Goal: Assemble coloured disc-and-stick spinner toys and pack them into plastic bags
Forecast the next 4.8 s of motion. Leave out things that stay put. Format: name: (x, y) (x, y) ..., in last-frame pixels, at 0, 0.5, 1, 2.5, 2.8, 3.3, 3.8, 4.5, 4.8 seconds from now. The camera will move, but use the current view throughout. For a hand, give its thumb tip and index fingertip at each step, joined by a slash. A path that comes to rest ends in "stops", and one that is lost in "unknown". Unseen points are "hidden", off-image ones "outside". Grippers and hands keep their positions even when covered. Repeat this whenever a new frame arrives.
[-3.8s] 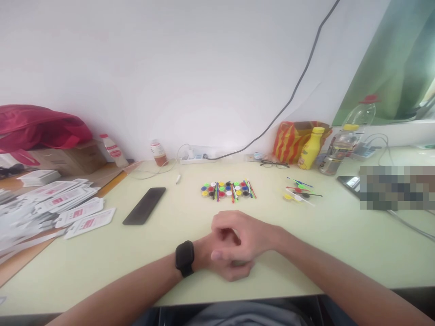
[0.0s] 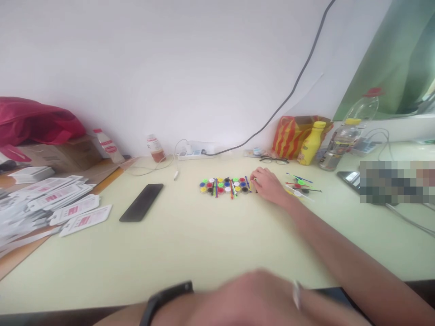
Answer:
clear plastic bag: hidden hidden hidden (245, 169) (236, 185) (239, 186) (242, 194) (245, 208) (240, 212)
right hand: (254, 181)/(252, 183) (257, 181)/(257, 181) (263, 165)/(261, 161) (266, 173)/(271, 165) (250, 192)/(251, 183) (246, 200)/(245, 197) (248, 212)/(245, 199) (263, 181)/(271, 183) (256, 188)/(255, 186)

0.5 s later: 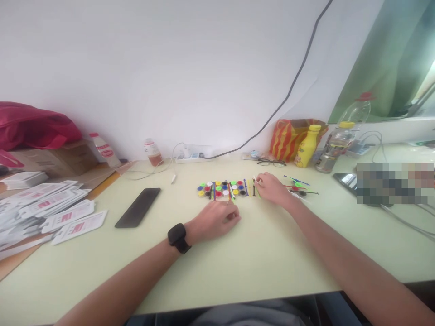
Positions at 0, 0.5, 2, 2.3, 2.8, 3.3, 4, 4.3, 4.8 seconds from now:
clear plastic bag: hidden hidden (242, 173) (233, 190) (237, 190) (239, 198) (243, 213) (238, 216) (237, 216)
left hand: (237, 217)/(236, 221) (237, 220)/(237, 222) (241, 205)/(243, 200) (235, 198)/(234, 193) (237, 207)/(235, 199) (237, 210)/(234, 200) (240, 218)/(234, 223) (237, 214)/(238, 215) (235, 216)/(224, 218)
right hand: (255, 184)/(254, 185) (260, 168)/(259, 164) (263, 177)/(267, 168) (247, 196)/(249, 187) (244, 204)/(242, 201) (246, 217)/(243, 203) (260, 185)/(268, 186) (254, 192)/(252, 190) (249, 198)/(243, 189)

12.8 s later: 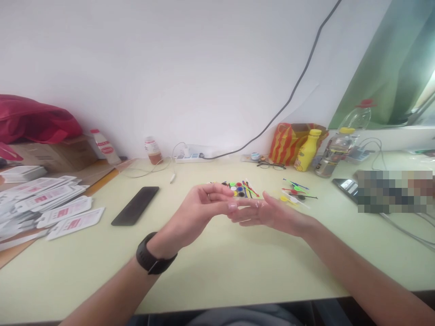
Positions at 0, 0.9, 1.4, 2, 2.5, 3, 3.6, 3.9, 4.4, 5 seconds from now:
clear plastic bag: (247, 209) (247, 212) (245, 211) (247, 210) (250, 212) (245, 210) (246, 195) (245, 195) (241, 195) (241, 197)
left hand: (238, 208)/(234, 199) (232, 212)/(220, 202) (221, 207)/(213, 203) (224, 198)/(221, 184) (239, 237)/(246, 194) (224, 223)/(236, 186) (230, 199)/(230, 197) (230, 201)/(229, 203) (228, 199)/(223, 177) (235, 217)/(241, 186)
right hand: (262, 190)/(231, 204) (263, 189)/(230, 208) (262, 190)/(231, 210) (259, 188)/(231, 211) (257, 182)/(232, 203) (264, 177)/(237, 196) (276, 171)/(244, 186) (277, 171)/(245, 182) (276, 171)/(245, 185) (259, 177)/(245, 196)

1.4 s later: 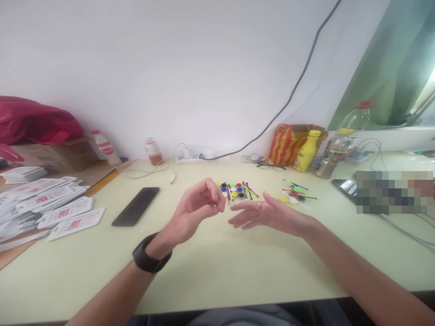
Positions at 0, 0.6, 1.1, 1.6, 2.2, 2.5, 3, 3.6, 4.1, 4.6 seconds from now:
clear plastic bag: (245, 211) (247, 211) (250, 213) (245, 210) (246, 195) (245, 196) (240, 196) (240, 197) (237, 197) (242, 199)
green spinner toy: (297, 189) (297, 189) (297, 189) (297, 189) (297, 189) (297, 189) (297, 189) (297, 189) (296, 179) (295, 173)
blue spinner toy: (294, 185) (294, 185) (294, 185) (294, 185) (294, 185) (294, 185) (294, 185) (294, 185) (295, 173) (295, 166)
left hand: (221, 207)/(213, 203) (224, 198)/(221, 184) (239, 237)/(246, 195) (224, 224)/(236, 186) (230, 200)/(230, 198) (230, 201)/(229, 204) (228, 200)/(223, 177) (235, 218)/(241, 187) (235, 216)/(227, 181) (238, 221)/(231, 184)
right hand: (262, 191)/(231, 210) (259, 188)/(231, 211) (257, 182)/(232, 204) (264, 178)/(237, 196) (276, 171)/(244, 186) (276, 172)/(244, 183) (275, 172)/(245, 186) (259, 178)/(245, 197) (285, 184)/(287, 183) (294, 162)/(296, 161)

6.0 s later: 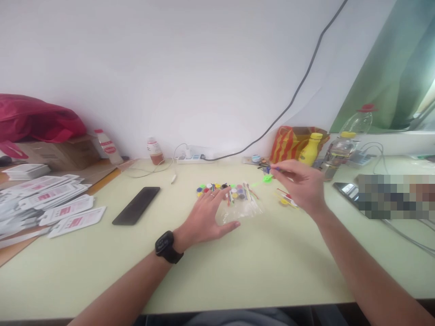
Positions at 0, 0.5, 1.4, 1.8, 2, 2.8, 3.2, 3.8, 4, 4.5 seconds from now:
clear plastic bag: (239, 205) (239, 206) (239, 201) (239, 201) (236, 196) (231, 197) (231, 194) (239, 208) stops
green spinner toy: (267, 178) (258, 186) (239, 209) (236, 211) (235, 212) (229, 215) (230, 216) (241, 226) stops
blue spinner toy: (267, 168) (259, 177) (264, 172) (252, 195) (233, 206) (220, 201) (219, 202) (234, 219) (235, 218) (233, 215)
bunch of yellow, white, red and black spinners: (287, 199) (287, 199) (287, 199) hidden hidden hidden hidden (292, 201) stops
left hand: (239, 224)/(234, 189) (238, 221)/(235, 189) (242, 218)/(238, 194) (240, 216)/(239, 197) (236, 207)/(238, 194) (238, 202)/(231, 203) (240, 206)/(233, 205) (247, 235)/(244, 215) (248, 230)/(245, 217) (246, 222)/(243, 209)
right hand: (274, 172)/(271, 169) (266, 183)/(258, 181) (271, 169)/(271, 168) (255, 187)/(257, 186) (260, 180)/(259, 185) (256, 188)/(255, 204) (254, 217)/(254, 219) (277, 198)/(284, 200) (281, 204)/(285, 202) (279, 195)/(288, 198)

